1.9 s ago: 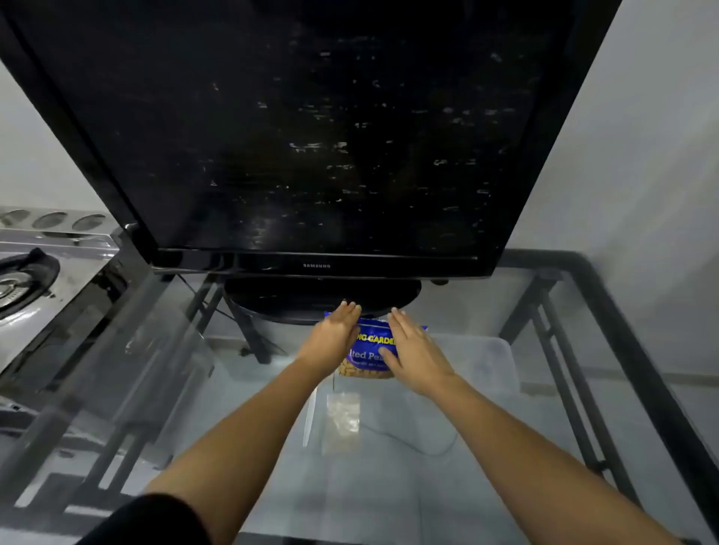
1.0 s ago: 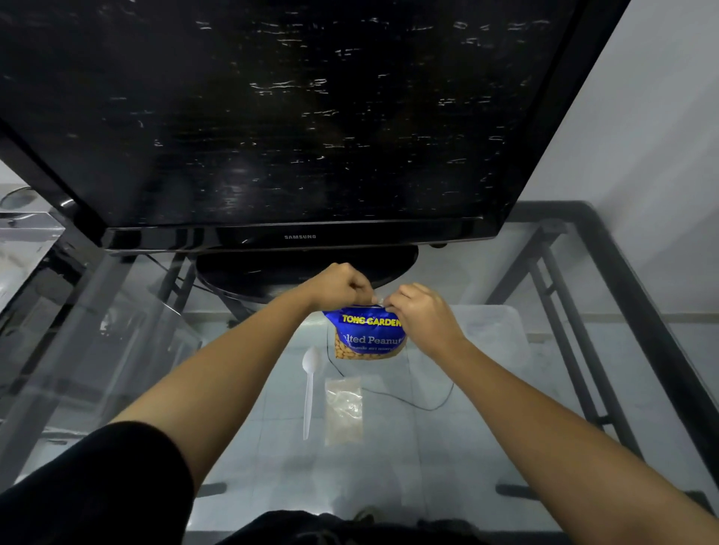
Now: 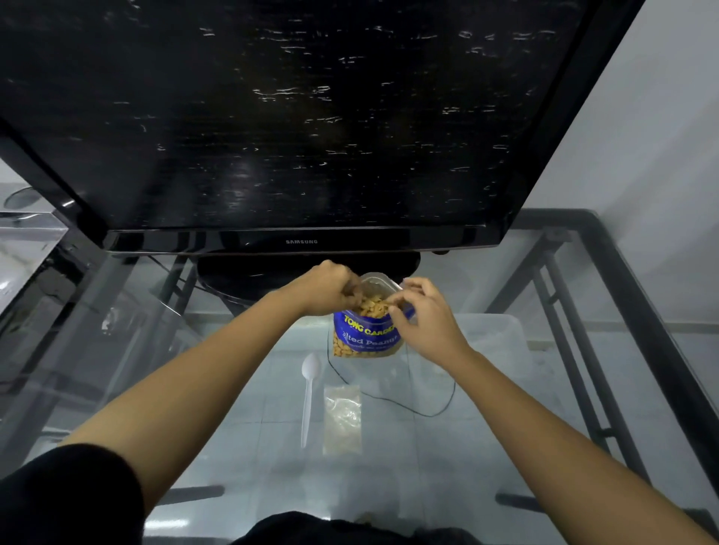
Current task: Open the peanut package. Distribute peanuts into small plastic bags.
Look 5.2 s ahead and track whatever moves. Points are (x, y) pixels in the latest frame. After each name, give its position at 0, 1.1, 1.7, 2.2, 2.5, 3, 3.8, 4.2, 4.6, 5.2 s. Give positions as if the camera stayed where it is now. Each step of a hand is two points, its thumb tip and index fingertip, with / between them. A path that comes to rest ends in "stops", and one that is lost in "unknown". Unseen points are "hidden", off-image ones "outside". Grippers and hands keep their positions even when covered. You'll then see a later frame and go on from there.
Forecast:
white plastic spoon: (308, 396) (308, 396) (299, 367) (334, 290) (342, 301) (336, 302) stops
small clear zip bag: (343, 419) (343, 419) (343, 419) (343, 419) (343, 419) (343, 419) (343, 423) (361, 355) (377, 325) (380, 310)
left hand: (360, 301)/(362, 292) (313, 311)/(313, 307) (300, 386)/(297, 392) (321, 270)/(320, 269) (336, 281)/(329, 288) (328, 373)/(329, 369) (334, 401)/(335, 400) (326, 333)/(345, 331) (346, 311)/(347, 300) (344, 300)/(350, 307)
right hand: (389, 308)/(389, 297) (393, 313)/(396, 284) (392, 312)/(396, 282) (392, 310)/(395, 280) (391, 311)/(395, 282) (390, 378)/(388, 360) (377, 403)/(376, 384) (371, 365)/(383, 330) (390, 330)/(403, 286) (410, 317)/(414, 272)

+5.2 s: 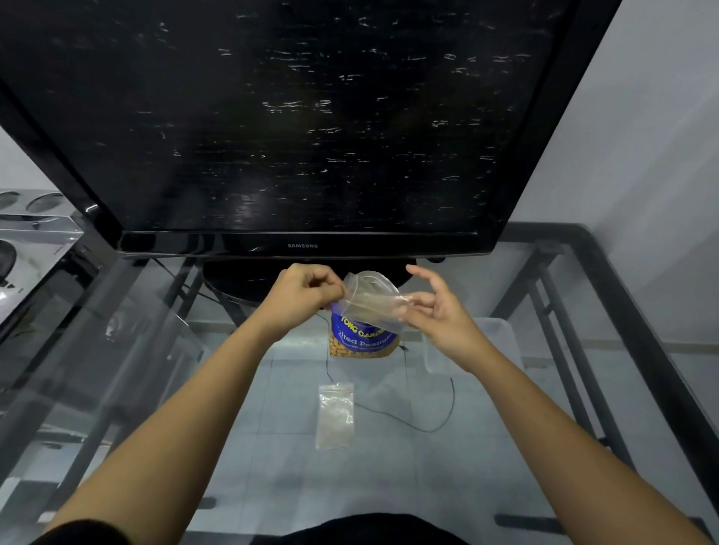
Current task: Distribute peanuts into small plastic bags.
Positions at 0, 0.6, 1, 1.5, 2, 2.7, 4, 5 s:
white plastic spoon: (330, 290) (330, 290) (334, 292) (342, 297) (335, 291) (352, 243) (346, 293) (355, 229)
small clear zip bag: (372, 302) (380, 305) (409, 294) (405, 304) (411, 285) (379, 282) (409, 300) (378, 283)
left hand: (338, 292)/(344, 298) (353, 301)/(359, 306) (324, 262)/(308, 261) (328, 275)/(331, 282) (305, 270)/(311, 275) (343, 211)/(346, 223) (319, 273)/(326, 278) (344, 194)/(347, 204)
right hand: (400, 310)/(405, 268) (361, 329)/(375, 273) (385, 306)/(401, 280) (382, 310)/(396, 291) (388, 299)/(404, 272) (355, 288)/(375, 263) (390, 298)/(403, 279) (373, 283)/(383, 254)

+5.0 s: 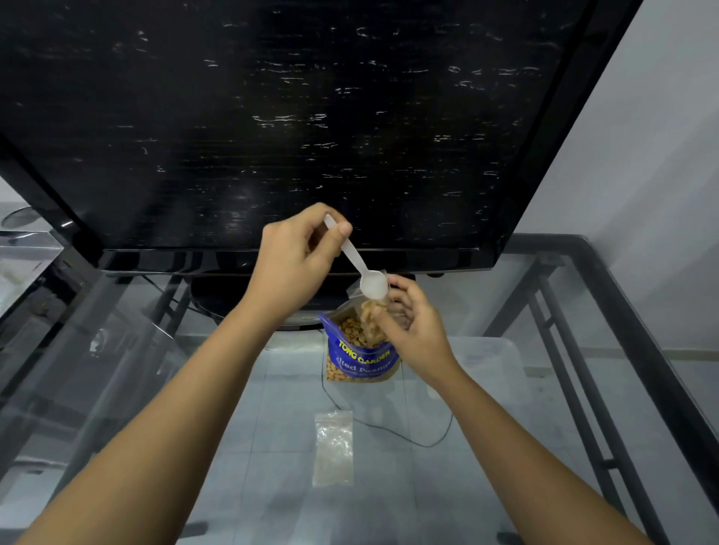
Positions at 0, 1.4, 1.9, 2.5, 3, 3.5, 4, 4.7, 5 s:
white plastic spoon: (354, 256) (338, 318) (338, 318) (338, 318) (339, 319) (340, 320) (341, 322) (349, 306) (351, 318)
small clear zip bag: (380, 314) (444, 456) stops
small clear zip bag: (334, 448) (339, 450) (336, 455) (370, 356) (384, 329) (373, 336) (420, 328) (410, 337) (412, 338)
left hand: (343, 220)/(346, 230) (331, 418)/(329, 404) (332, 429)/(331, 429) (332, 339)/(345, 327) (347, 317)/(340, 280) (354, 325)/(348, 282) (325, 292)/(307, 284) (337, 287)/(337, 289) (333, 294)/(339, 306)
right hand: (373, 311)/(383, 278) (443, 466)/(445, 430) (402, 452)/(404, 429) (378, 355)/(389, 329) (408, 328)/(418, 295) (352, 363)/(367, 291) (392, 340)/(409, 305) (386, 347)/(398, 321) (387, 349)/(399, 323)

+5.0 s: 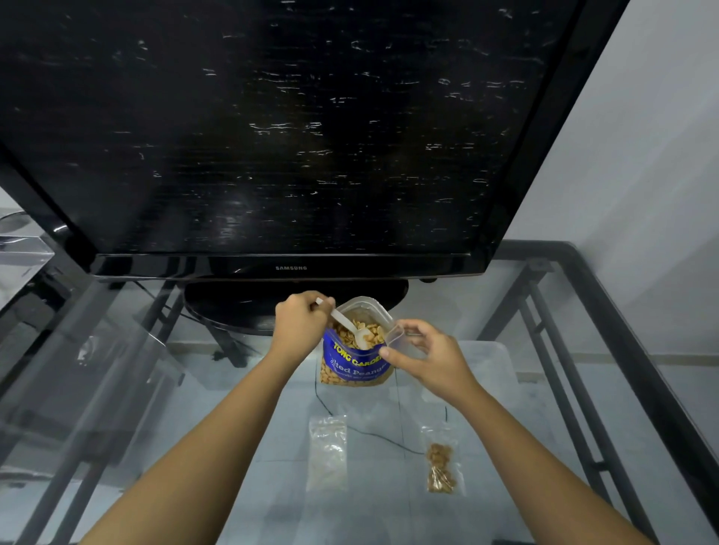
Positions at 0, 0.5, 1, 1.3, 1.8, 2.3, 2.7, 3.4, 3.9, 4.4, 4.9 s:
white plastic spoon: (345, 321) (347, 322) (345, 321) (326, 314) (335, 291) (324, 247) (339, 327) (332, 323) (318, 291) (363, 278) (347, 247)
small clear zip bag: (406, 339) (405, 341) (409, 335) (402, 325) (380, 324) (385, 309) (402, 326) (405, 327) (386, 324) (380, 318) (387, 324)
left hand: (328, 297)/(334, 309) (327, 297)/(335, 312) (315, 302)/(324, 309) (293, 295)/(299, 302) (312, 258)/(320, 271) (289, 210)/(299, 227) (330, 303)/(333, 313) (302, 297)/(309, 308) (280, 271)/(286, 276) (355, 241)/(357, 257) (330, 201)/(333, 221)
right hand: (381, 351)/(393, 325) (381, 354)/(391, 325) (388, 346)/(400, 315) (378, 339)/(396, 304) (356, 333)/(373, 303) (367, 316)/(386, 289) (379, 327)/(395, 306) (381, 328)/(394, 307) (367, 336)/(383, 305) (358, 325)/(375, 291) (396, 316)/(409, 300)

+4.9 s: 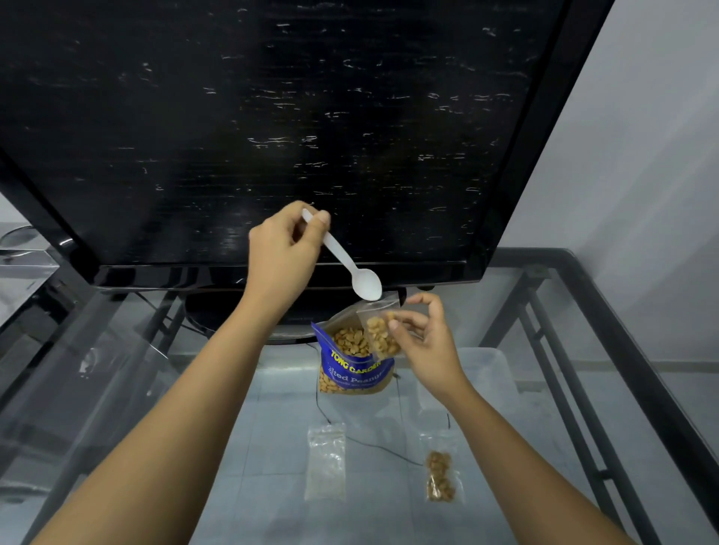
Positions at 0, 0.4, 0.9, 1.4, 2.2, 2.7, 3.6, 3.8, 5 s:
white plastic spoon: (342, 254) (341, 333) (328, 330) (328, 330) (328, 330) hidden hidden hidden (340, 326)
small clear zip bag: (381, 329) (404, 358) (399, 464) (407, 468) stops
small clear zip bag: (326, 462) (326, 462) (326, 462) (328, 460) (338, 399) (365, 324) (367, 335) (370, 336) (406, 342)
left hand: (323, 210)/(327, 229) (330, 307)/(324, 308) (321, 404)/(322, 402) (321, 439)/(321, 423) (312, 370)/(329, 373) (330, 312)/(336, 291) (340, 322)/(347, 323) (351, 327)/(357, 327) (324, 303)/(329, 313)
right hand: (391, 323)/(404, 306) (414, 356)/(409, 343) (404, 476)/(400, 436) (414, 473)/(412, 440) (352, 408)/(374, 370) (380, 332)/(403, 290) (349, 357)/(366, 291) (348, 357)/(363, 295) (386, 347)/(394, 326)

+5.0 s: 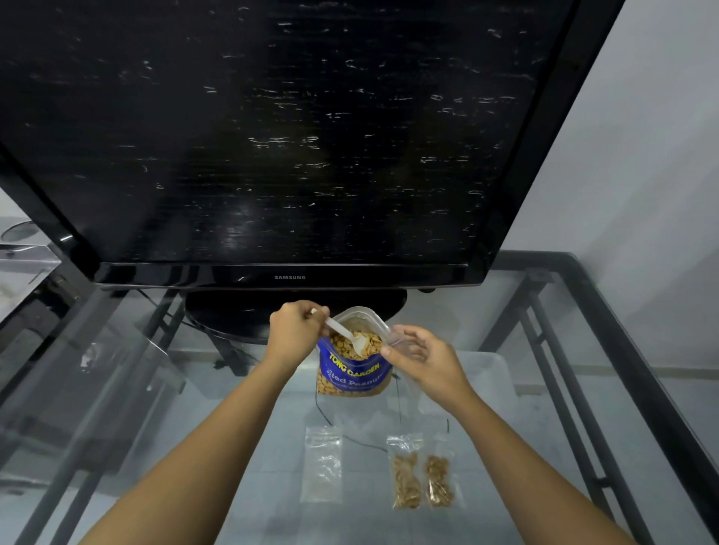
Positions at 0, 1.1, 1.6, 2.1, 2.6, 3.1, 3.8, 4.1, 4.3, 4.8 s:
white plastic spoon: (339, 328) (315, 308) (362, 292) (343, 329) (337, 332) (341, 332) (330, 294) (360, 286) (349, 269) (339, 339)
small clear zip bag: (404, 347) (381, 335) (380, 341) (399, 339) (399, 350) (400, 351) (379, 336) (379, 334) (387, 338) (389, 426)
left hand: (323, 305)/(328, 316) (279, 284)/(287, 290) (355, 255)/(357, 263) (338, 313)/(340, 313) (322, 310)/(324, 318) (309, 308)/(315, 316) (299, 260)/(307, 269) (356, 253)/(358, 257) (322, 231)/(326, 238) (305, 329)/(287, 319)
right hand: (384, 351)/(393, 330) (361, 349)/(378, 314) (356, 344)/(377, 301) (376, 345)/(394, 309) (377, 352)/(391, 317) (379, 352)/(392, 316) (362, 341)/(375, 301) (363, 339)/(374, 298) (385, 338)/(398, 299) (394, 424)/(386, 400)

